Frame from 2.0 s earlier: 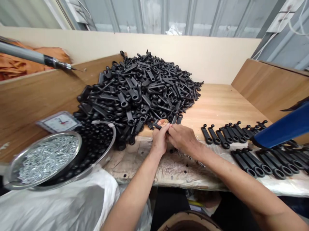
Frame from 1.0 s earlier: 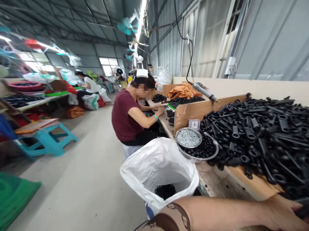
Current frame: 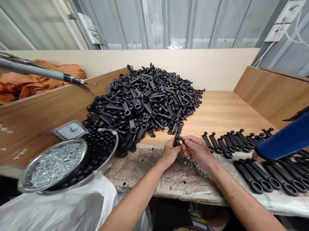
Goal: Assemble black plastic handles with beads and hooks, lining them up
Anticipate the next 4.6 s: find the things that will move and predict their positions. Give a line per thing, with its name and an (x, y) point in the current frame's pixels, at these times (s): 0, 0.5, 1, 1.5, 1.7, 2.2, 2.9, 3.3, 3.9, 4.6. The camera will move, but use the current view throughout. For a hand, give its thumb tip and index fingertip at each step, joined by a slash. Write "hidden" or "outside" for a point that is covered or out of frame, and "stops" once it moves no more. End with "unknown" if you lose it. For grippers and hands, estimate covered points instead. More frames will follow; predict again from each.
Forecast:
black plastic handle: (176, 140) (178, 143) (186, 146) (227, 174) hidden hidden hidden hidden (233, 175) (233, 175)
black plastic handle: (180, 128) (180, 128) (180, 128) (180, 128) (180, 128) (180, 128) (176, 128) (165, 135) (174, 139) (174, 140)
left hand: (184, 148)/(183, 147) (181, 147)/(183, 138) (189, 152)/(186, 137) (152, 129)/(147, 126) (150, 129)/(147, 126) (152, 130)/(151, 127) (174, 140)/(170, 128) (170, 137)/(170, 134) (178, 143)/(180, 139) (179, 144)/(180, 144)
right hand: (186, 140)/(183, 142) (186, 141)/(184, 145) (192, 141)/(192, 149) (223, 156)/(225, 161) (196, 147)/(195, 148) (186, 137)/(182, 138) (175, 127)/(174, 131) (187, 141)/(186, 141) (182, 139)/(179, 138) (182, 138)/(180, 134)

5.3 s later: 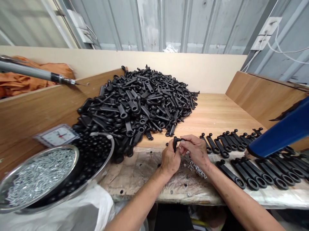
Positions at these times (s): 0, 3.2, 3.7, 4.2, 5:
black plastic handle: (175, 144) hidden hidden hidden (192, 131)
black plastic handle: hidden hidden (148, 131) (150, 134) (176, 139)
small black bead: (182, 140) hidden hidden hidden (191, 124)

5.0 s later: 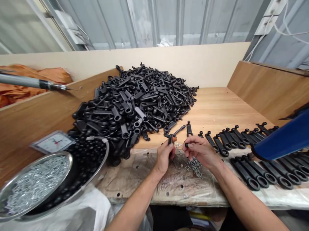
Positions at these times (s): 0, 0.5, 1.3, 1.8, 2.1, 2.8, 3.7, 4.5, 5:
black plastic handle: (234, 178) (234, 178) (234, 178) (234, 178) (234, 178) (235, 173) (246, 175) hidden hidden
black plastic handle: (189, 129) (189, 129) (189, 129) (189, 129) (189, 129) (189, 129) (189, 129) (190, 126) (208, 171)
black plastic handle: (170, 141) (167, 149) (174, 148) (179, 149) (185, 152) (200, 165) (250, 190) (243, 182) (243, 182)
black plastic handle: (178, 131) (178, 131) (178, 131) (178, 131) (178, 131) (178, 131) (178, 131) (177, 126) (170, 130)
small black bead: (187, 145) (190, 143) (180, 146) (184, 148) hidden hidden hidden hidden hidden
left hand: (173, 144)/(175, 142) (176, 148)/(173, 148) (175, 149)/(177, 142) (177, 150)/(179, 144) (179, 152)/(180, 154) (187, 153)/(186, 155) (222, 166)/(219, 157) (173, 129)/(172, 126) (169, 135)/(164, 128)
right hand: (189, 145)/(186, 142) (192, 141)/(188, 142) (182, 145)/(180, 145) (184, 144)/(182, 148) (183, 146)/(181, 154) (243, 187)/(242, 189) (245, 185)/(244, 188) (191, 135)/(190, 134) (222, 199)/(220, 199)

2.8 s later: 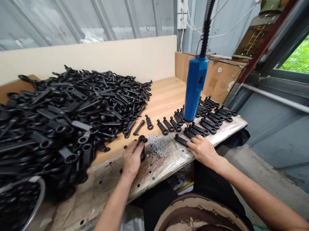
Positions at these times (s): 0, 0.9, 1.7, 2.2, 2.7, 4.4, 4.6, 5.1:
black plastic handle: (149, 123) (149, 123) (148, 119) (166, 149) (174, 148) (177, 151) (176, 150) (170, 149)
black plastic handle: (142, 148) (182, 147) (181, 141) stops
black plastic handle: (139, 128) (139, 128) (134, 124) (117, 131) (124, 152) (150, 200) (128, 177) (109, 158)
left hand: (143, 143)/(144, 146) (175, 140)/(174, 134) (130, 128)/(130, 126) (116, 136)/(110, 131) (122, 156)/(111, 144) (153, 196)/(163, 193) (137, 174)/(141, 163) (108, 147)/(109, 140)
right hand: (190, 147)/(191, 149) (190, 145)/(190, 148) (149, 127)/(149, 126) (176, 163)/(175, 164) (185, 163)/(184, 163) (196, 141)/(198, 140) (182, 156)/(181, 152) (163, 156)/(163, 154)

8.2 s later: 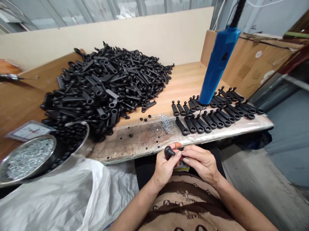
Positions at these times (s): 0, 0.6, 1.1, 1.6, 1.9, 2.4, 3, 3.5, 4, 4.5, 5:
black plastic handle: (169, 153) (172, 153) (180, 151) (182, 151) (171, 134) (164, 102) (168, 106) stops
small black bead: (185, 148) (187, 149) (188, 150) (188, 149) (176, 132) (170, 113) (165, 100) stops
left hand: (180, 153)/(179, 147) (181, 151)/(181, 145) (180, 151)/(182, 144) (181, 151)/(183, 142) (173, 135)/(175, 127) (139, 125)/(134, 119) (131, 125)/(127, 122) (128, 126)/(128, 123) (163, 114)/(165, 113) (166, 134)/(170, 124) (169, 124)/(168, 114)
right hand: (186, 160)/(181, 157) (188, 153)/(183, 147) (188, 154)/(183, 147) (190, 153)/(185, 147) (176, 134)/(172, 133) (160, 94)/(164, 95) (156, 115)/(156, 115) (145, 109)/(146, 110) (171, 108)/(169, 108) (180, 134)/(177, 134) (184, 138)/(180, 134)

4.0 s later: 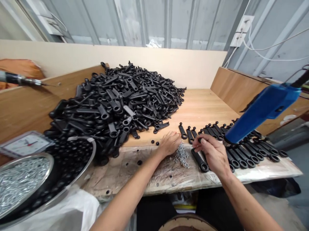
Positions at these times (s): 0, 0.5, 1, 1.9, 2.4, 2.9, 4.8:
small heap of silver screws: (182, 155) (183, 159) (180, 158) (183, 161) (184, 163) (179, 159) (179, 159)
left hand: (181, 141)/(182, 139) (185, 168)/(189, 155) (186, 154)/(184, 140) (184, 153)/(186, 144) (188, 169)/(189, 157) (176, 146)/(177, 142) outside
right hand: (201, 143)/(196, 141) (205, 174)/(199, 172) (208, 179)/(204, 173) (207, 179)/(204, 174) (208, 180)/(203, 175) (209, 180)/(206, 173) (206, 179)/(203, 171)

